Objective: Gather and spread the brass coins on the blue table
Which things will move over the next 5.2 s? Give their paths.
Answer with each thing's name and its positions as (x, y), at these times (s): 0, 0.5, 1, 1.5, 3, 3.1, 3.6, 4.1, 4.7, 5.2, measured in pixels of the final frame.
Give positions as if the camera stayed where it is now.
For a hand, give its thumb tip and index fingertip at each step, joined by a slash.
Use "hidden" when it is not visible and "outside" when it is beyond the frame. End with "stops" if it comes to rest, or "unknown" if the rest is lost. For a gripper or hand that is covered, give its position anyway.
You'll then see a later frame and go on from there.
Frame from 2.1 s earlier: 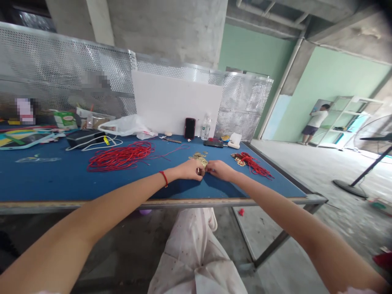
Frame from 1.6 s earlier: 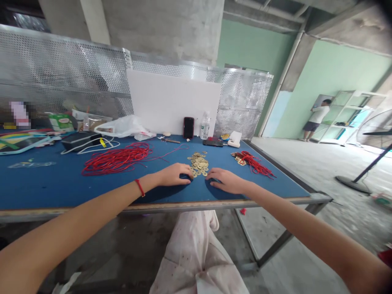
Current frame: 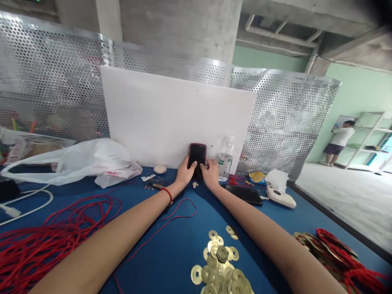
left hand: (196, 161)/(195, 154) (192, 159)/(195, 155) (194, 162)/(195, 156) (193, 165)/(195, 155) (191, 167)/(193, 163) stops
right hand: (203, 163)/(203, 158) (196, 172)/(201, 160) (205, 164)/(203, 167) (203, 177)/(194, 168) (208, 172)/(203, 162) (206, 173)/(200, 163) (204, 175)/(198, 165) (209, 174)/(202, 167) (202, 185)/(203, 185) (200, 183)/(201, 181)

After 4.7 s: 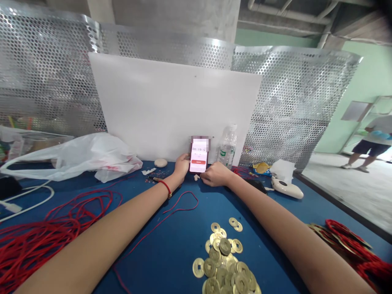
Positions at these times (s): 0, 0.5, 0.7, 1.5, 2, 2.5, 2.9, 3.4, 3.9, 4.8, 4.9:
black smartphone: (255, 185) (255, 185) (255, 185) (255, 185) (255, 185) (255, 185) (255, 185) (255, 185) (248, 183) (247, 179) (247, 179)
right hand: (203, 178)/(204, 178) (201, 176)/(202, 174) (203, 174)/(205, 173) (208, 169)/(214, 171) (210, 166)/(215, 169) (208, 163)/(205, 150) (210, 162)/(208, 156) (211, 164)/(208, 158) (219, 175)/(220, 176) (239, 189)/(242, 168) (239, 189)/(242, 168)

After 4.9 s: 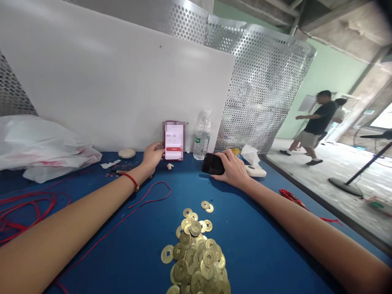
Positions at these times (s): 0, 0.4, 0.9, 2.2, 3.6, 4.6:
black smartphone: (216, 165) (216, 165) (215, 165) (208, 171) (213, 174) (214, 174)
left hand: (166, 151)/(167, 145) (165, 151)/(168, 145) (167, 150)/(168, 145) (207, 174)/(208, 157) (204, 181)/(204, 159) (204, 180)/(202, 157)
right hand: (212, 175)/(215, 155) (212, 175)/(215, 155) (212, 175)/(214, 154) (210, 182)/(207, 159) (245, 172)/(247, 173) (254, 169)/(254, 170)

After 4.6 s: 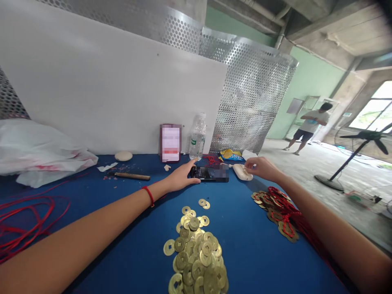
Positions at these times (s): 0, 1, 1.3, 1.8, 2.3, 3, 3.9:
right hand: (246, 168)/(246, 169) (242, 172)/(251, 173) stops

